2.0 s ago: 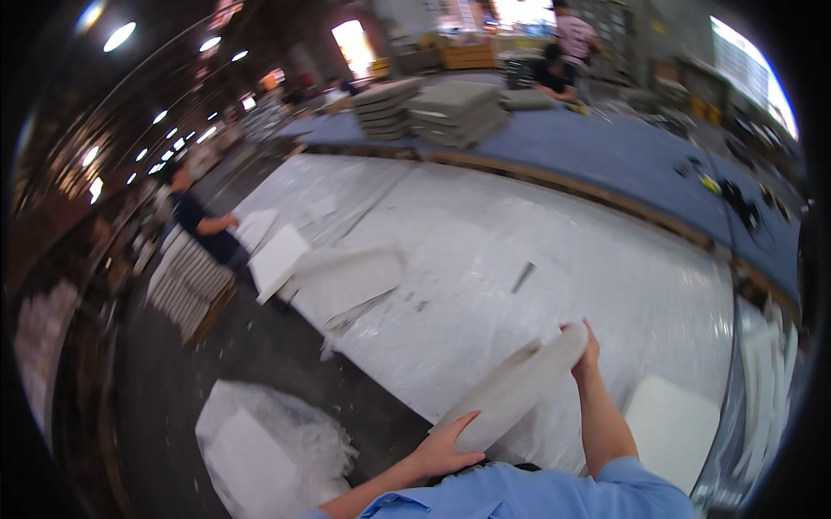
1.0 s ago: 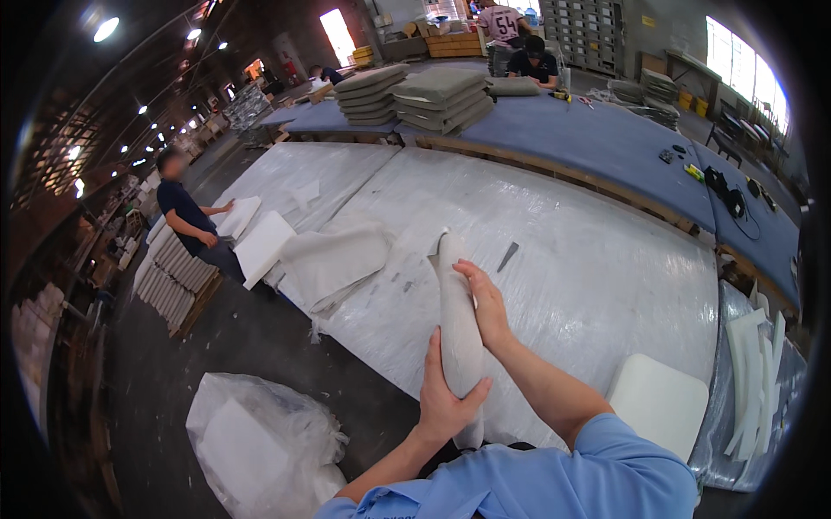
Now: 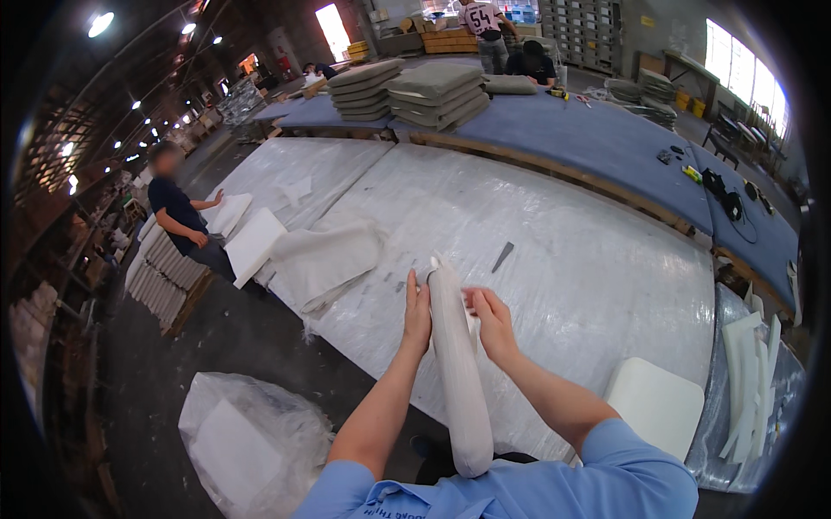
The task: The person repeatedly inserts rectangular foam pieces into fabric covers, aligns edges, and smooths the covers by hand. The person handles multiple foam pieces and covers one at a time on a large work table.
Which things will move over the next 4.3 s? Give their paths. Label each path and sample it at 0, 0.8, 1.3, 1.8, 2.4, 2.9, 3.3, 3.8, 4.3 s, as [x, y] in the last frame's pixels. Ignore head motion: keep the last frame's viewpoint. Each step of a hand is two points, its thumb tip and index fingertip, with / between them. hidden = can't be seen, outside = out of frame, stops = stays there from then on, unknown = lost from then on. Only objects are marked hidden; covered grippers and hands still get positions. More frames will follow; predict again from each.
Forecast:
light grey fabric-covered foam cushion: [458, 366] [474, 366] [484, 364] [494, 362] [484, 359] [497, 362] [495, 359] [458, 329] [456, 375]
left hand: [425, 284]/[421, 271] [438, 282]/[439, 279] [437, 266]/[443, 278] [449, 272]/[457, 285] [458, 263]/[471, 278] [462, 260]/[478, 277] [454, 252]/[469, 273] [372, 256]/[393, 255] [329, 362]/[368, 358]
right hand: [475, 293]/[463, 287] [469, 251]/[469, 270] [477, 239]/[479, 264] [479, 235]/[488, 264] [453, 237]/[477, 259] [451, 254]/[471, 260] [454, 232]/[467, 238] [499, 418]/[526, 361] [529, 394]/[527, 358]

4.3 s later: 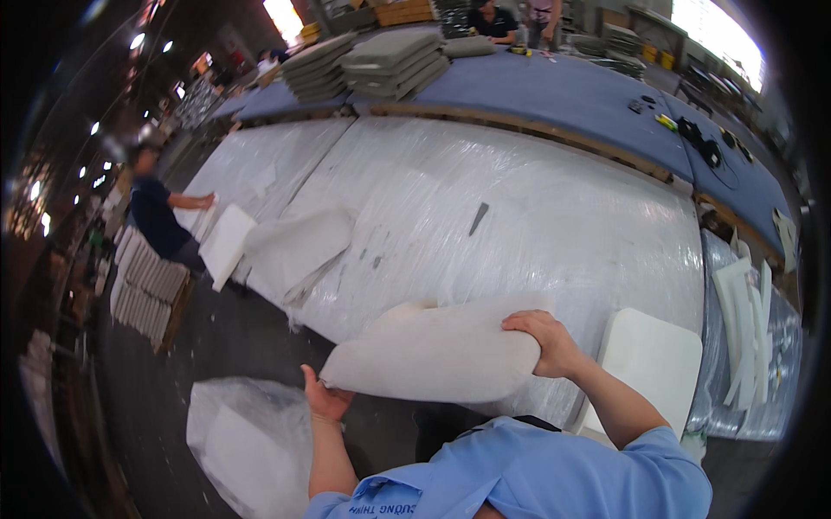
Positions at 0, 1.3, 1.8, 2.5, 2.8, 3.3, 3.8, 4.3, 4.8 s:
light grey fabric-covered foam cushion: [435, 353] [476, 400] [475, 398] [454, 380] [451, 375] [442, 412] [442, 410] [453, 426] [464, 426]
left hand: [304, 361]/[342, 350] [423, 391]/[427, 403] [423, 392]/[426, 402] [429, 453]/[399, 426] [412, 455]/[379, 426] [381, 486]/[360, 462] [382, 478]/[361, 456] unknown
right hand: [514, 361]/[506, 325] [470, 368]/[489, 342] [476, 354]/[486, 342] [487, 259]/[479, 277] [506, 271]/[487, 289] [503, 341]/[482, 352] [521, 326]/[502, 328] [516, 340]/[523, 335] [514, 333]/[516, 328]

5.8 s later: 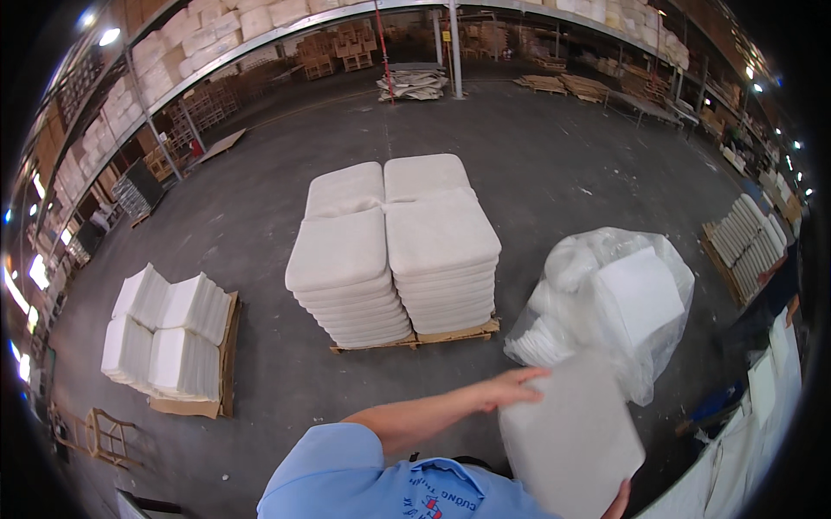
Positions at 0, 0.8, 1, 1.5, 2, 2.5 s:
light grey fabric-covered foam cushion: [571, 439] [460, 255] [406, 274] [337, 234] [343, 133] [352, 195]
left hand: [541, 398]/[552, 373] [384, 246]/[388, 245] [342, 294]/[353, 297] [273, 244]/[291, 245] [277, 254]/[281, 253] [280, 343]/[281, 352]
right hand: [650, 437]/[639, 424] [544, 242]/[536, 244] [473, 257]/[468, 263] [399, 226]/[393, 233] [359, 151]/[358, 151] [359, 206]/[359, 211]

